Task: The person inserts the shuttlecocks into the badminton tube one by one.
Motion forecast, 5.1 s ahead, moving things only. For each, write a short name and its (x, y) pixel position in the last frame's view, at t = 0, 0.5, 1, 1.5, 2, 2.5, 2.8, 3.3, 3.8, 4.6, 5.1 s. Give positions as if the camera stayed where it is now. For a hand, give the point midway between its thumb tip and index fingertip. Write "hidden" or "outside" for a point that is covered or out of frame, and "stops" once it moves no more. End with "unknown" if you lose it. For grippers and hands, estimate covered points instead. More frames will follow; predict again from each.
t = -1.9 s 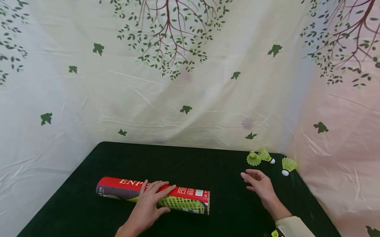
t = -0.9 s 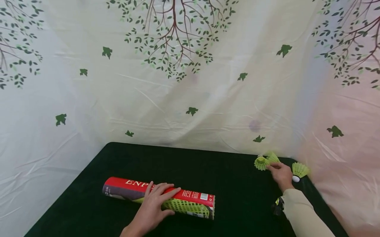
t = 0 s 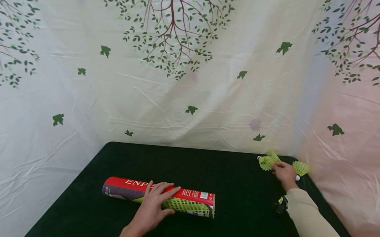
yellow-green shuttlecock: (265, 163) (263, 169) (248, 186) (227, 207) (218, 208) (217, 208) (216, 206) (216, 206) (215, 205) (213, 205) hidden
right hand: (274, 166) (271, 172) (256, 187) (237, 205) (223, 202) (225, 194) (226, 194) (225, 197) (220, 197) stops

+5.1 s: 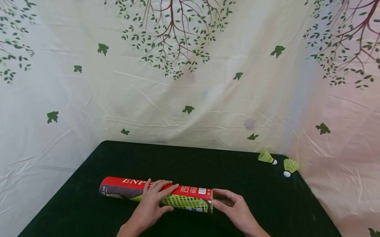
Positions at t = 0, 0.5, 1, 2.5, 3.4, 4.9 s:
yellow-green shuttlecock: (267, 157) (267, 157) (267, 157) (267, 157) (266, 157) (258, 172)
right hand: (214, 193) (213, 193) (214, 192) (265, 167) (265, 160) (264, 177)

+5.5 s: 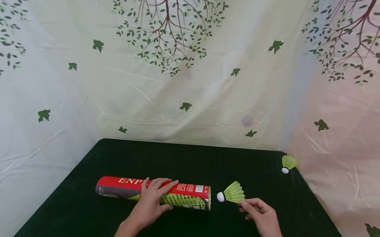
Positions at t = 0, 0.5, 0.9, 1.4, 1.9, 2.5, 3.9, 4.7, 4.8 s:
yellow-green shuttlecock: (232, 194) (214, 198) (214, 199) (214, 201) (215, 201) (214, 202) (211, 202) hidden hidden
right hand: (242, 200) (221, 208) (221, 206) (221, 203) (222, 199) (221, 200) (213, 198) (216, 192) (215, 191)

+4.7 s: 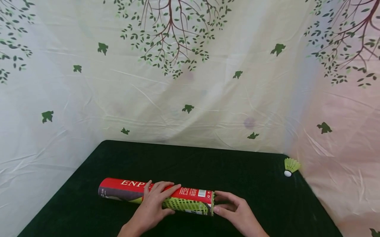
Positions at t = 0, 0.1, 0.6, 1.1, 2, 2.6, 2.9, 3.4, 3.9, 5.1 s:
yellow-green shuttlecock: (291, 167) (291, 167) (291, 167) (291, 167) (291, 167) (291, 163) (293, 163) (293, 168) (291, 171) (246, 199)
right hand: (216, 198) (216, 197) (215, 197) (216, 197) (270, 172) (297, 161) (295, 161) (300, 166) (300, 172) (256, 202)

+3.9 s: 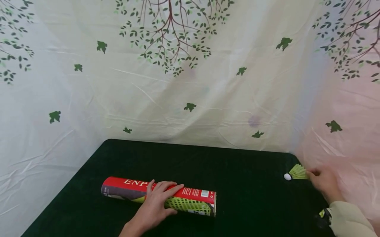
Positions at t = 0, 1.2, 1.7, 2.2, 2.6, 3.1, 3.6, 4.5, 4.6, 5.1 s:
yellow-green shuttlecock: (296, 173) (247, 202) (224, 210) (217, 208) (217, 208) (217, 206) (216, 206) (208, 212) (207, 212) hidden
right hand: (307, 173) (260, 204) (236, 210) (226, 205) (228, 197) (226, 197) (225, 197) (216, 200) stops

